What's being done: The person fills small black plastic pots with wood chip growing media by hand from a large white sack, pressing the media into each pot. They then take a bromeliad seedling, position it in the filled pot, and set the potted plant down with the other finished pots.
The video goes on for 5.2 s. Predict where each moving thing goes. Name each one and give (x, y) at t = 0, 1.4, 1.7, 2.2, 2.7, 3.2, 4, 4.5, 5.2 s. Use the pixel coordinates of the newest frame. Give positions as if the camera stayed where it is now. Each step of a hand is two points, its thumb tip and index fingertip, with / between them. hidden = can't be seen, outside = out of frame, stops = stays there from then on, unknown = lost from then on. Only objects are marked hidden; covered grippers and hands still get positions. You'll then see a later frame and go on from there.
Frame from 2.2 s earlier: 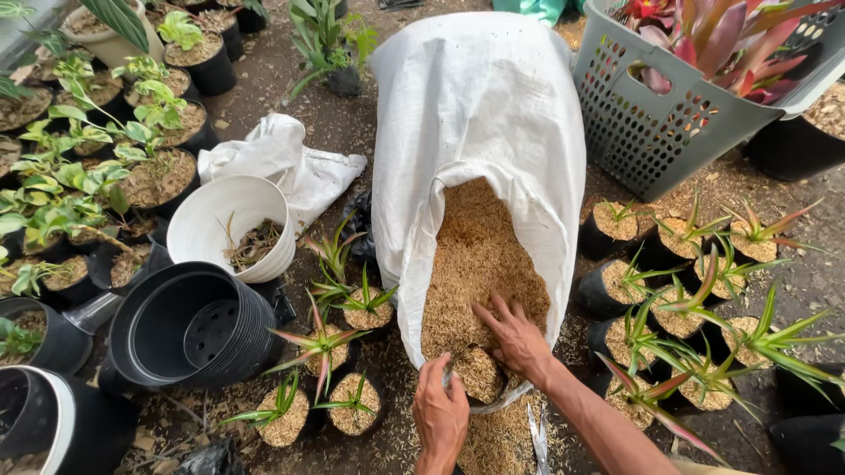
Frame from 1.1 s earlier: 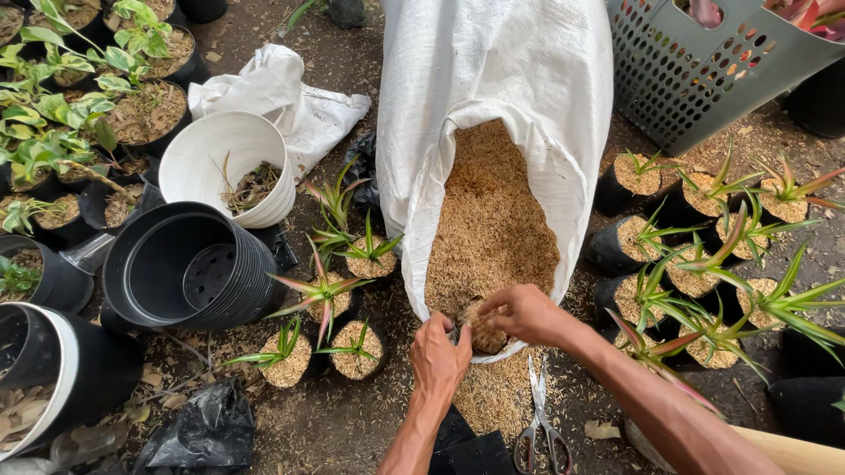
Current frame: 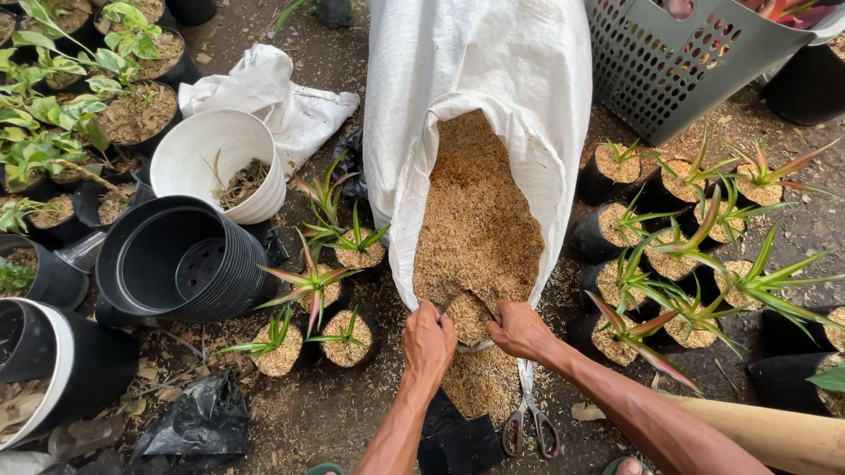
left hand: (446, 311)/(437, 322) (445, 310)/(443, 325) (451, 311)/(445, 314) (455, 303)/(450, 310) (451, 303)/(446, 311) (451, 318)/(440, 325) (462, 324)/(449, 340) (454, 322)/(449, 332) (488, 337)/(477, 343)
right hand: (478, 314)/(499, 323) (458, 332)/(457, 315) (456, 321)/(459, 319) (462, 314)/(468, 305) (459, 320)/(460, 309) (465, 330)/(458, 317) (464, 322)/(466, 319) (459, 324)/(466, 325) (501, 364)/(481, 344)

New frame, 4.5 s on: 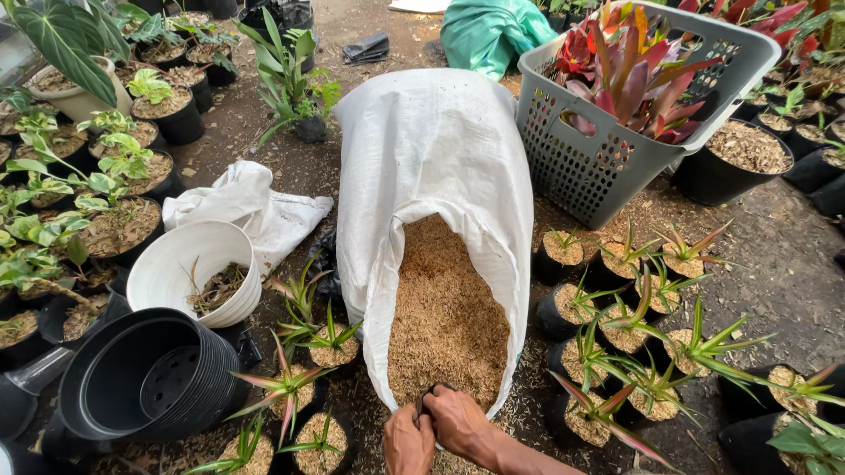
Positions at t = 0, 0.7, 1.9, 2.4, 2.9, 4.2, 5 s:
left hand: (424, 411)/(419, 423) (459, 423)/(448, 432) (460, 419)/(453, 421) (458, 425)/(453, 412) (443, 403)/(428, 386) (418, 401)/(411, 408) (420, 401)/(413, 411)
right hand: (429, 413)/(437, 413) (474, 452)/(453, 433) (462, 419)/(473, 415) (460, 408)/(471, 409) (448, 399)/(453, 391) (426, 407)/(426, 403) (437, 444)/(428, 420)

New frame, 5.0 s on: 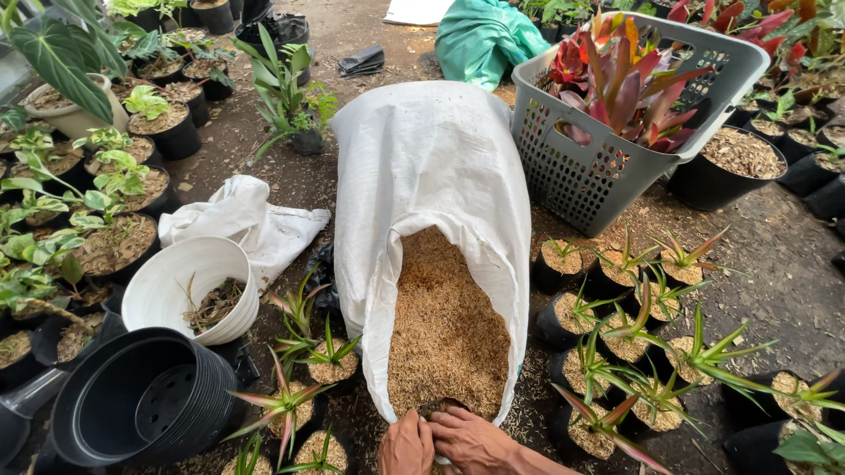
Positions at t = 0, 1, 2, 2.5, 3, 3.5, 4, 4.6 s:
left hand: (423, 417)/(416, 428) (435, 400)/(425, 375) (439, 391)/(427, 378) (462, 427)/(451, 423) (449, 459)/(456, 445) (468, 459)/(461, 449) (476, 439)/(458, 439) (458, 439)/(454, 438)
right hand: (441, 463)/(432, 438) (439, 450)/(435, 410) (464, 419)/(461, 412) (486, 431)/(484, 411) (493, 452)/(471, 430) (472, 394)/(468, 391) (447, 358)/(458, 328) (471, 350)/(464, 353)

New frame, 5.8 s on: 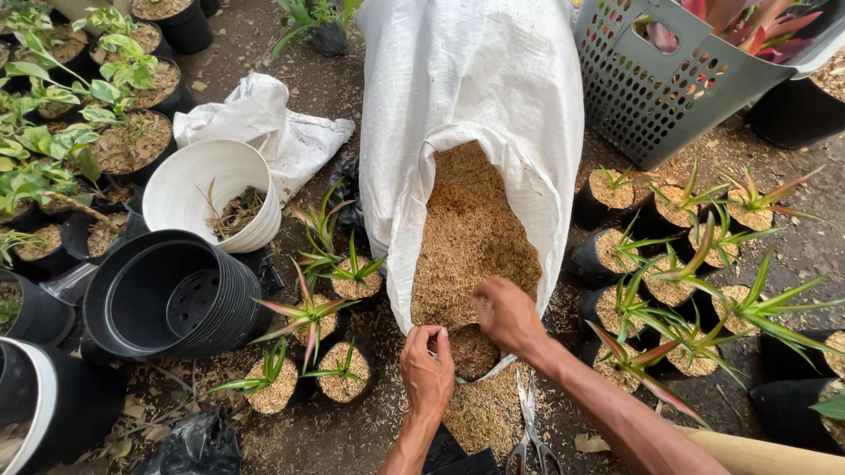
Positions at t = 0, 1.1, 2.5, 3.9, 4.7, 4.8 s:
left hand: (442, 331)/(443, 336) (446, 334)/(446, 337) (450, 332)/(454, 337) (466, 356)/(466, 350) (484, 373)/(460, 335) (496, 386)/(465, 341)
right hand: (475, 306)/(476, 300) (480, 339)/(470, 337) (492, 278)/(489, 271) (489, 322)/(489, 324) (486, 327)/(480, 316) (494, 316)/(484, 305)

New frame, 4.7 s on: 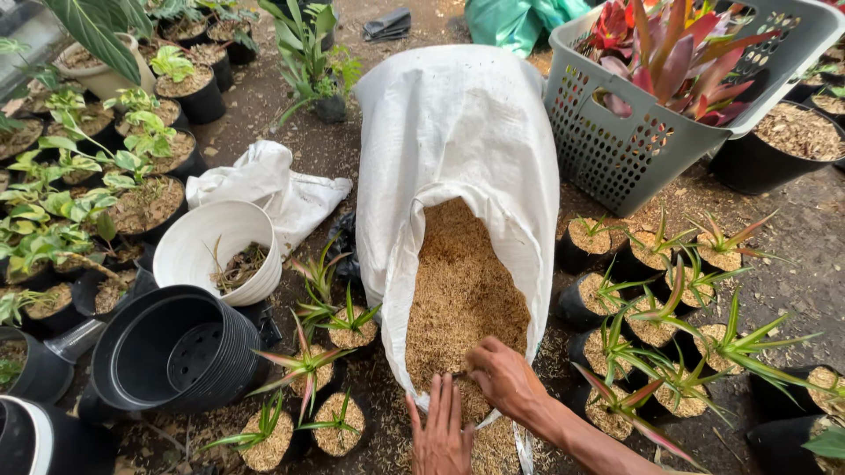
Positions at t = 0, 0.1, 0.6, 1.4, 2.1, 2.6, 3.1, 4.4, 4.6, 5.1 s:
green and pink bromeliad seedling: (318, 276) (318, 276) (318, 276) (318, 276) (322, 268) (315, 258) (365, 177) (420, 239) (416, 238) (427, 230)
left hand: (475, 419)/(451, 381) (486, 431)/(455, 386) (453, 319)/(493, 331) (451, 325)/(440, 314) (314, 267)/(315, 263) (313, 257)/(310, 254) (316, 220)/(337, 202) (365, 361)/(366, 339) (362, 356)/(360, 340) (360, 341)/(364, 332)
right hand: (476, 372)/(469, 361) (482, 361)/(473, 350) (472, 360)/(473, 364) (445, 309)/(456, 313) (408, 308)/(413, 301) (415, 297)/(419, 291) (393, 265)/(406, 240) (374, 341)/(377, 302) (369, 337)/(380, 296) (387, 327)/(395, 292)

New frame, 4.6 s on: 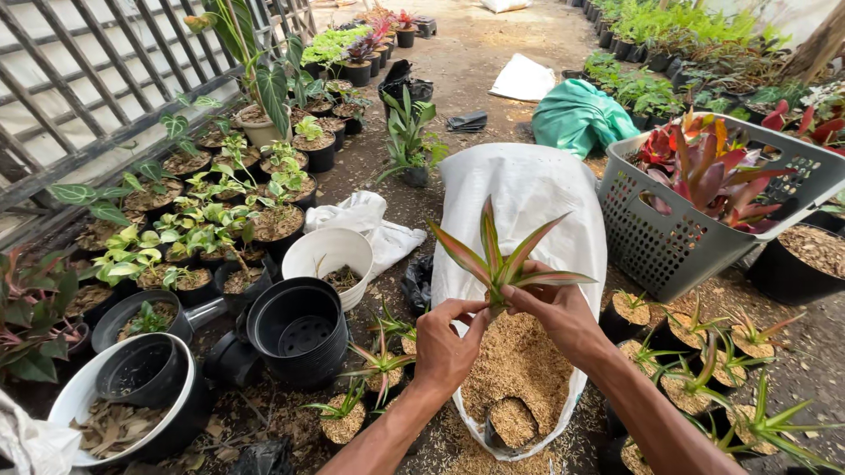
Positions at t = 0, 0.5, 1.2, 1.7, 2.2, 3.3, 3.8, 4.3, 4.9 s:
green and pink bromeliad seedling: (498, 272) (506, 269) (475, 272) (457, 269) (456, 273) (447, 267) (455, 273) (448, 270) (445, 272)
left hand: (489, 313)/(485, 307) (482, 309)/(481, 308) (494, 303)/(491, 299) (484, 297)/(482, 294) (485, 299)/(482, 298) (477, 293)/(478, 292) (485, 301)/(486, 290) (479, 296)/(481, 283) (476, 294)/(478, 290)
right hand: (505, 293)/(504, 279) (514, 292)/(513, 279) (514, 299)/(507, 265) (495, 309)/(497, 300) (500, 311)/(502, 313) (502, 304)/(494, 299) (505, 304)/(500, 307) (511, 293)/(504, 298) (503, 302)/(499, 302)

